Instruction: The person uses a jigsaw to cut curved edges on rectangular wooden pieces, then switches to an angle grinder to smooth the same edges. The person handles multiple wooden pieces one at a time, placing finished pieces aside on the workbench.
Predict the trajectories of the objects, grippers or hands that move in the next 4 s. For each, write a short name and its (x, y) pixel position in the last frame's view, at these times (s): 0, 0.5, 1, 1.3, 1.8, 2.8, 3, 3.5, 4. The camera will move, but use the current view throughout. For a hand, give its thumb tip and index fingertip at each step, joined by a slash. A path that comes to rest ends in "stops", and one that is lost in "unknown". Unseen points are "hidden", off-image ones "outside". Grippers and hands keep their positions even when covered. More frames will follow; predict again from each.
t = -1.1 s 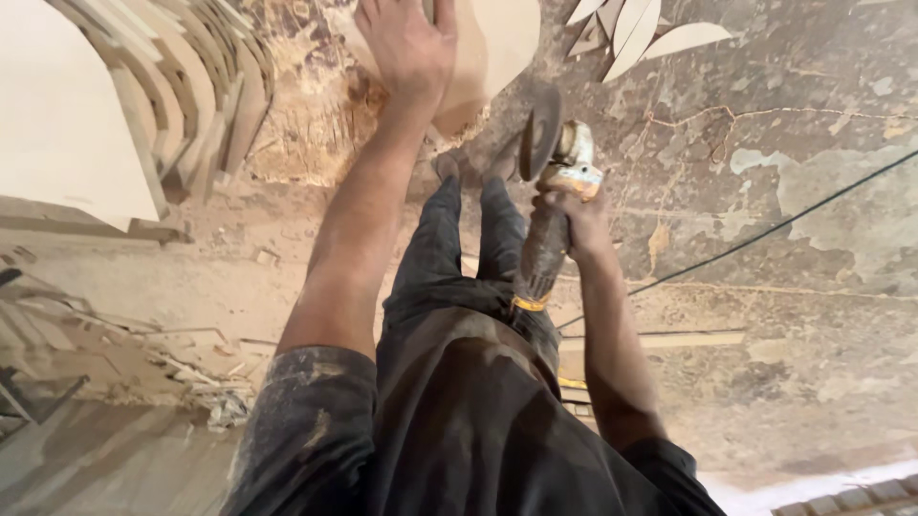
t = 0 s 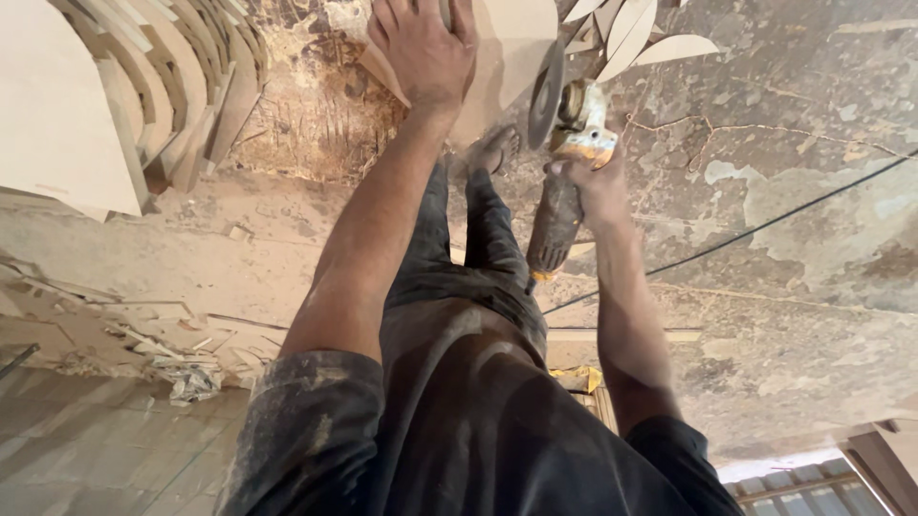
angle grinder: (572, 161) (571, 146) (536, 182) (566, 165) (560, 162) (539, 183) (534, 182) (577, 141) (605, 148)
left hand: outside outside outside outside (449, 3)/outside outside outside (461, 2)/outside (484, 15)/outside
right hand: (562, 169)/(583, 130) (564, 149)/(569, 123) (526, 184)/(536, 159) (561, 171)/(567, 140) (550, 162)/(556, 136) (528, 183)/(543, 157) (521, 182)/(531, 160) (562, 147)/(575, 117) (596, 150)/(614, 106)

